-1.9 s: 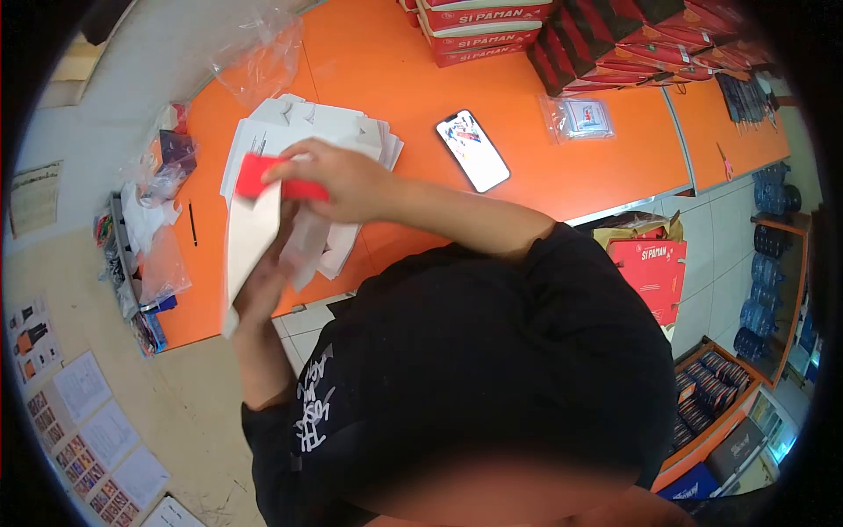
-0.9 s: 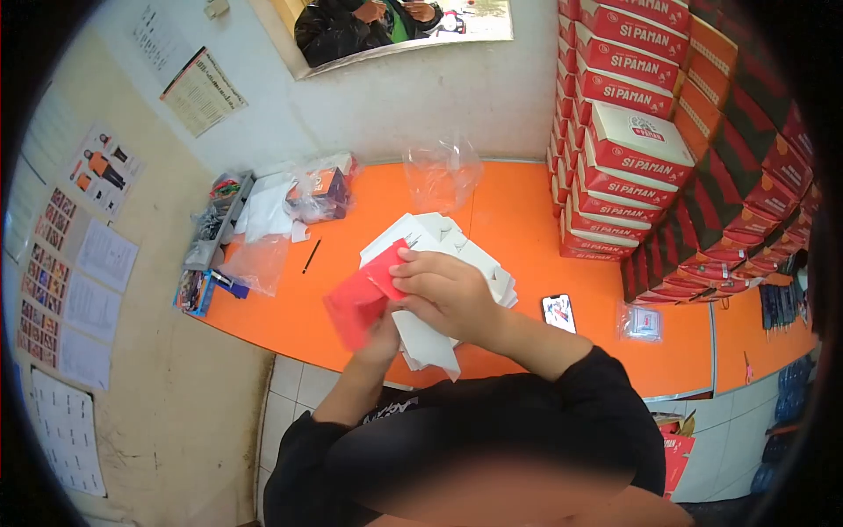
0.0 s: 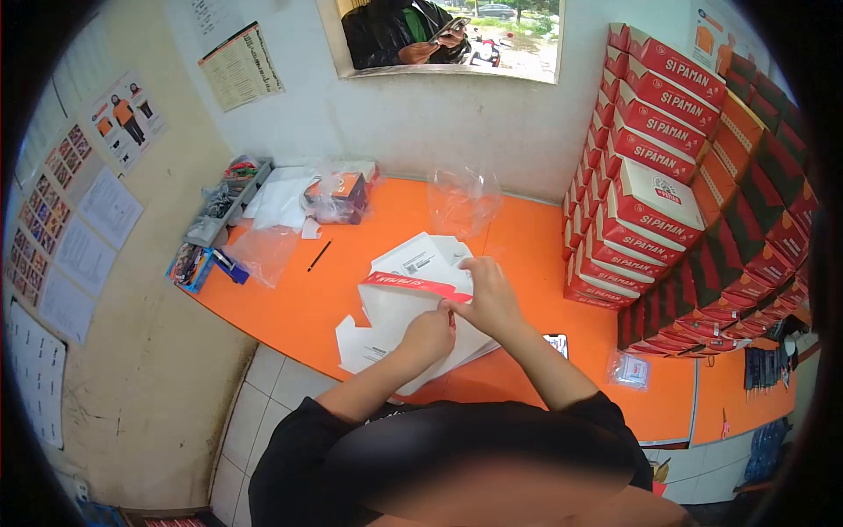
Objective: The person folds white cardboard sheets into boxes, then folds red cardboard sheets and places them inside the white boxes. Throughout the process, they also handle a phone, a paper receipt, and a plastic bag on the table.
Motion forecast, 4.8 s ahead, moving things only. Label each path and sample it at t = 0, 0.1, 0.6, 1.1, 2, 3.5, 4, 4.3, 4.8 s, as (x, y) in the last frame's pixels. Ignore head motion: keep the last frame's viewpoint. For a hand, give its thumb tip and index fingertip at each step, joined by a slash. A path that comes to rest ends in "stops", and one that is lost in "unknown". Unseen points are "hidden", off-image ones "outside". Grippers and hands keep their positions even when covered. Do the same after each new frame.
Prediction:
red and white cardboard box: (406, 310) (410, 313) (413, 300) (453, 329) (441, 337) (342, 282) (312, 281) (323, 261) (326, 229)
left hand: (450, 321)/(446, 308) (448, 320)/(446, 313) (452, 311)/(451, 306) (421, 376)/(434, 373) (424, 353)/(449, 338) (328, 326)/(333, 264) (295, 272)/(313, 238) (288, 259)/(324, 237) (314, 238)/(349, 243)
right hand: (454, 289)/(464, 272) (457, 300)/(461, 287) (454, 310)/(453, 300) (478, 342)/(471, 326) (480, 358)/(464, 340) (387, 299)/(355, 271) (315, 298)/(312, 249) (330, 290)/(334, 241) (342, 255)/(324, 245)

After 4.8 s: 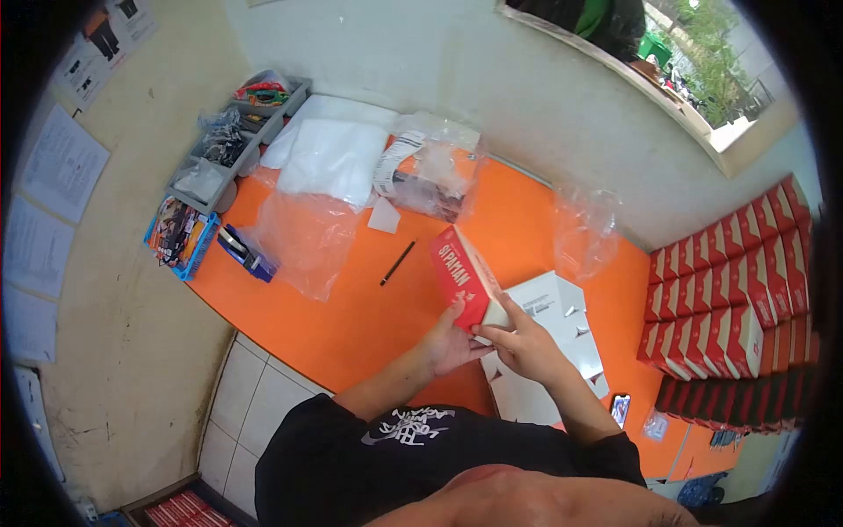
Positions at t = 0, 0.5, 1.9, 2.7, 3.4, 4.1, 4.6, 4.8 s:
red and white cardboard box: (469, 279) (471, 249) (559, 365) (557, 362) (559, 357) (567, 345) (564, 324) (587, 311)
plastic bag with blue box and receipt: (428, 171) (428, 171) (510, 249) (509, 252) (510, 260) stops
left hand: (451, 293)/(490, 298) (453, 255)/(487, 264) (511, 287)/(517, 256) (496, 289)/(506, 258) (523, 354)/(529, 322) (557, 361)/(565, 345) (558, 325)/(565, 340) (577, 308)/(582, 322)
right hand: (502, 338)/(484, 324) (499, 290)/(484, 265) (536, 412)/(546, 381) (536, 411)/(545, 379) (556, 399)/(552, 370) (555, 398)/(593, 353) (564, 376)/(559, 360) (584, 355)/(604, 334)

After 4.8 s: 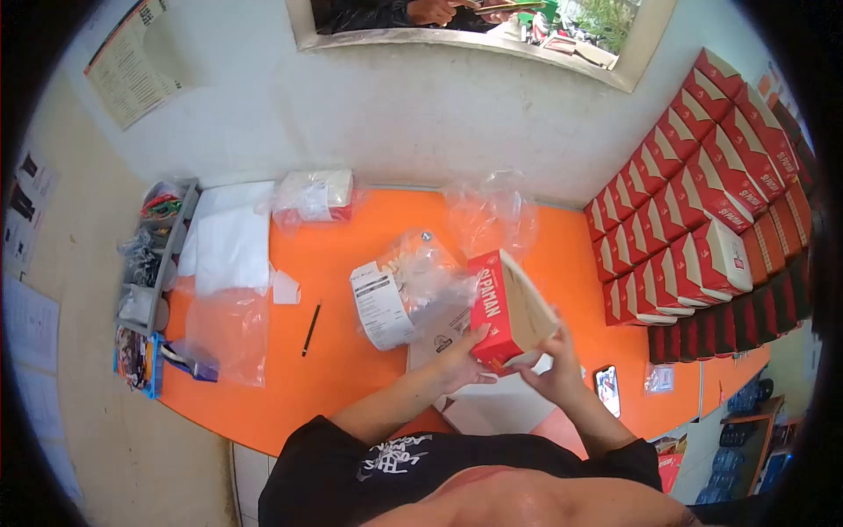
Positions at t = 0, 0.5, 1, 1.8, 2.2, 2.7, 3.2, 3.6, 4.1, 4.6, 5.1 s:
red and white cardboard box: (510, 312) (505, 324) (501, 331) (683, 310) (744, 256) (737, 253) stops
red and white cardboard box: (487, 393) (487, 393) (487, 393) (487, 393) (487, 393) (487, 393) (497, 366) (499, 374) (511, 397) (611, 417) (475, 448)
left hand: (484, 321)/(506, 328) (473, 332)/(516, 341) (512, 388)/(476, 324) (473, 366)/(458, 322) (453, 357)/(450, 322) (451, 375)/(452, 357) (446, 411)/(450, 390) (485, 435)/(496, 410) (478, 438)/(489, 398) (553, 433)/(573, 416) (494, 460)/(508, 436)
right hand: (517, 363)/(526, 338) (506, 404)/(522, 350) (537, 385)/(535, 331) (670, 340)/(722, 327) (743, 289)/(767, 268) (521, 372)/(523, 353) (464, 416)/(469, 415) (493, 411)/(496, 409) (506, 419)/(507, 417) (517, 507)/(512, 504) (509, 501)/(536, 502)

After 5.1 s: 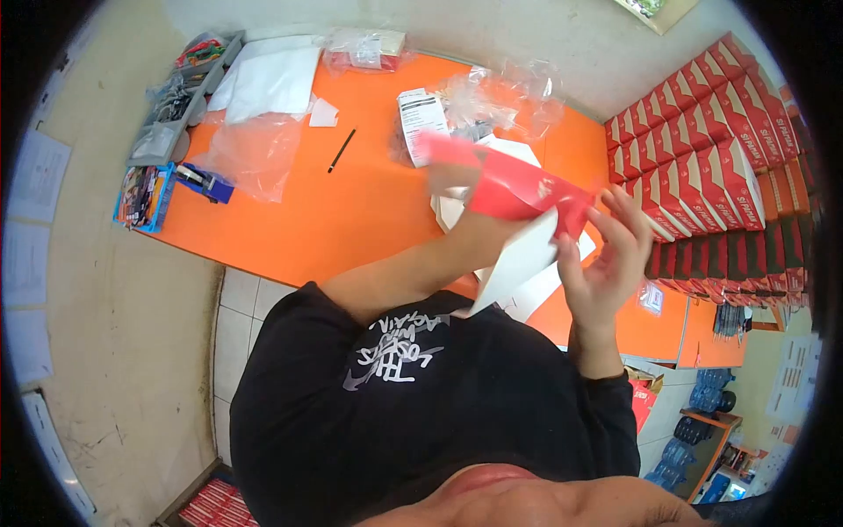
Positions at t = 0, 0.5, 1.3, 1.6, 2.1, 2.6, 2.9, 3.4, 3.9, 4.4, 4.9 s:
red and white cardboard box: (514, 211) (523, 175) (363, 171) (251, 160) (309, 162) (309, 162) (309, 162) (309, 162) (309, 162) (426, 160) (472, 254)
plastic bag with blue box and receipt: (445, 119) (445, 119) (445, 119) (445, 119) (439, 121) (531, 35) outside outside outside stops
left hand: (541, 200)/(552, 183) (571, 193)/(575, 179) (387, 168)/(374, 160) (293, 199)/(301, 186) (357, 256)/(341, 227) unknown
right hand: (563, 226)/(595, 207) (579, 196)/(577, 180) (406, 167)/(387, 145) (495, 140)/(495, 131) (462, 103)/(448, 87) outside unknown

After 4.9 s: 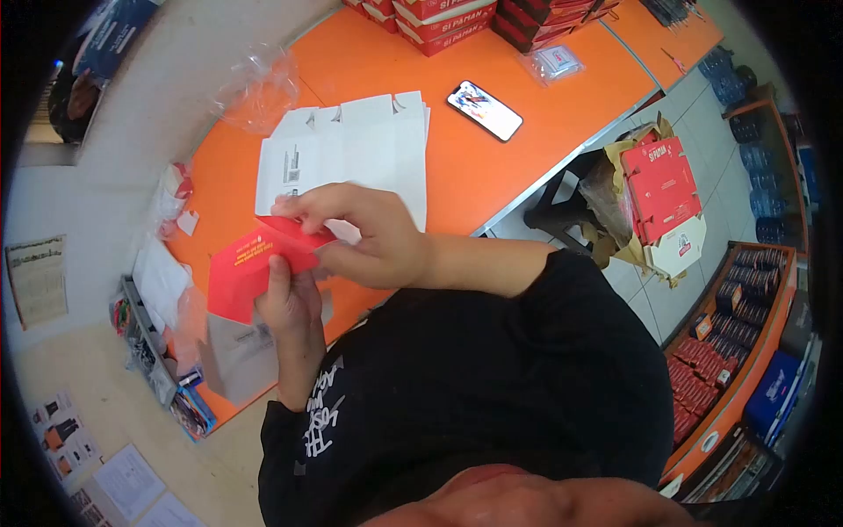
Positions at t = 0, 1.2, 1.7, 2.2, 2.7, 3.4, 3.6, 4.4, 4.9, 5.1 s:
red and white cardboard box: (270, 290) (333, 207) (363, 194) (397, 157) (393, 146) (405, 142) (366, 132) stops
smartphone: (483, 111) (483, 111) (483, 111) (483, 111) (483, 111) (475, 106) (467, 91) (444, 83) (441, 86) (442, 93)
left hand: (268, 253)/(263, 221) (394, 192)/(381, 192) (403, 183)/(383, 173) (386, 210)/(379, 158) (370, 213)/(381, 185) (372, 200)/(339, 178) (388, 174)/(337, 150) (420, 86)/(405, 70) (410, 94)/(405, 65) (418, 98)/(411, 88)
right hand: (319, 246)/(311, 228) (386, 140)/(380, 136) (400, 159)/(379, 156) (433, 196)/(403, 195) (427, 187)/(393, 174) (489, 129)/(494, 82) (471, 100)/(471, 81) (482, 108)/(440, 72) (480, 111)/(438, 72) (483, 102)/(440, 77)

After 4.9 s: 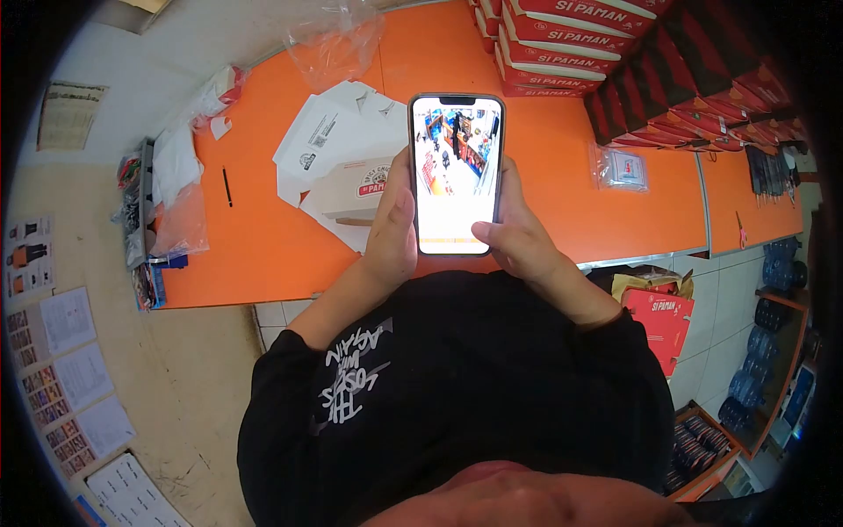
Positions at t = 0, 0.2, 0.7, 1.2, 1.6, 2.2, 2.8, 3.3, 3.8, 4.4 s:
red and white cardboard box: (353, 192) (353, 192) (403, 202) (412, 215) (410, 222) (421, 207) (455, 229) (447, 235) (372, 185) (360, 156)
smartphone: (456, 174) (463, 171) (559, 190) stops
left hand: (406, 181)/(435, 131) (426, 175)/(442, 144) (404, 232)/(391, 183) (406, 232)/(418, 201) (393, 235)/(416, 210) (414, 244)/(386, 169) (409, 260)/(386, 172) (376, 284)/(339, 174) (317, 200)/(375, 164) (378, 223)/(372, 165)
right hand: (471, 226)/(473, 146) (491, 208)/(479, 146) (564, 180)/(563, 175) (494, 208)/(503, 166) (455, 226)/(432, 203) (430, 207)/(431, 181) (437, 271)/(408, 230) (406, 275)/(366, 238) (399, 205)/(371, 174) (410, 203)/(390, 143)

